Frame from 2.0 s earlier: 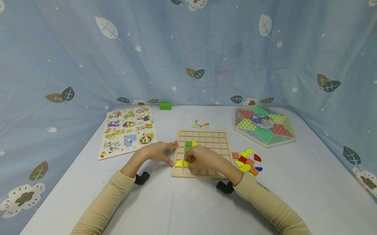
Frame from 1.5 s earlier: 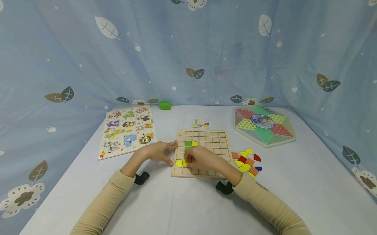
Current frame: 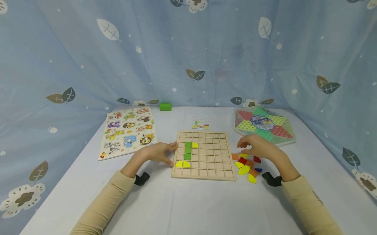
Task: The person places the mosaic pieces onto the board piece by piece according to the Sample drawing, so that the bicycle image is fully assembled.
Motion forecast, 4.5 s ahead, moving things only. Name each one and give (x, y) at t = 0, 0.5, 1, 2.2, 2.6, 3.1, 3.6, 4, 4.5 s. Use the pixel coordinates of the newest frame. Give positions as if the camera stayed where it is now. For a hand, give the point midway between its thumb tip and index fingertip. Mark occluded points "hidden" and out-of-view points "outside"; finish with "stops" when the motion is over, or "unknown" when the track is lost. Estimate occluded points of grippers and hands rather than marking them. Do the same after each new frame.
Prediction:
yellow quarter-circle piece: hidden (249, 153) (249, 152) (243, 148) (233, 150) (212, 157) (191, 164) (184, 168) (179, 171)
right hand: (240, 152) (249, 155) (249, 151) (244, 150) (235, 153) (212, 159) (190, 166) (182, 171) (179, 173)

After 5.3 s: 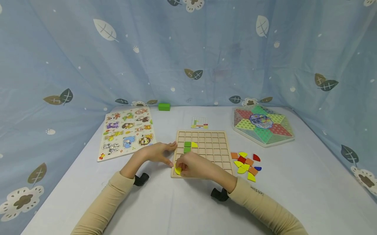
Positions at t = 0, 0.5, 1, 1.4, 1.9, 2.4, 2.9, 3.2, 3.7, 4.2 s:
right hand: (178, 173) (177, 173) (187, 167) (206, 161) (229, 156) (243, 156) (244, 155) (244, 154) (243, 154) (240, 154)

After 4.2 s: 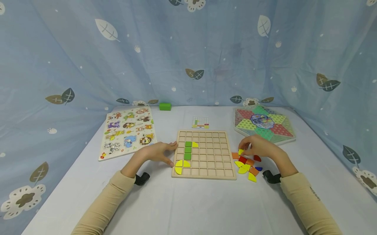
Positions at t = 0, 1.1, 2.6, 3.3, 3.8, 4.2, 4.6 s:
yellow quarter-circle piece: (241, 151) (216, 156) (184, 169) stops
right hand: (241, 154) (215, 159) (182, 171) (184, 172) (184, 172) (189, 172) (203, 165)

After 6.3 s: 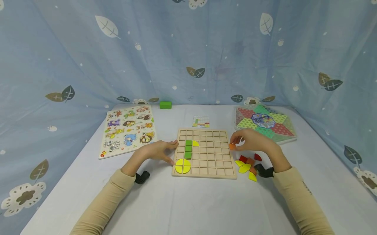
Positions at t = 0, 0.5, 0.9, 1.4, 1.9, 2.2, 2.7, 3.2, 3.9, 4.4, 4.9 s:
orange square piece: (232, 147) (219, 146) (205, 152) (195, 160) (195, 163) stops
right hand: (233, 148) (217, 148) (204, 155) (193, 162) (193, 164) (193, 165) (201, 161) (217, 160) (247, 163) (250, 164) (250, 164)

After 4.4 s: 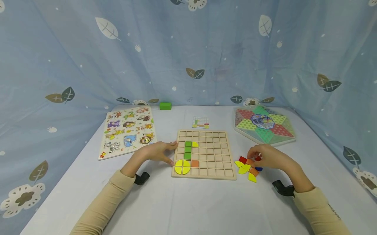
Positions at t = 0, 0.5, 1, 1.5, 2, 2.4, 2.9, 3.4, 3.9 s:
orange square piece: (250, 162) (250, 162) (250, 160) (250, 159) (238, 157) (225, 158) (208, 160) (202, 164) (203, 164)
right hand: (250, 164) (250, 164) (249, 162) (249, 161) (236, 161) (223, 160) (205, 163) (200, 166) (200, 167)

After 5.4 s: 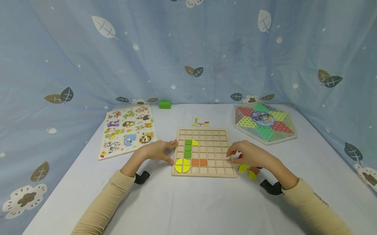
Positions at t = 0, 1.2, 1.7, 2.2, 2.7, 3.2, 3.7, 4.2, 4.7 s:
orange square piece: (254, 170) (254, 170) (254, 170) (253, 169) (251, 165) (234, 163) (222, 163) (216, 162) (211, 162)
right hand: (229, 162) (254, 174) (253, 174) (252, 173) (248, 169) (232, 167) (220, 166) (213, 165) (209, 165)

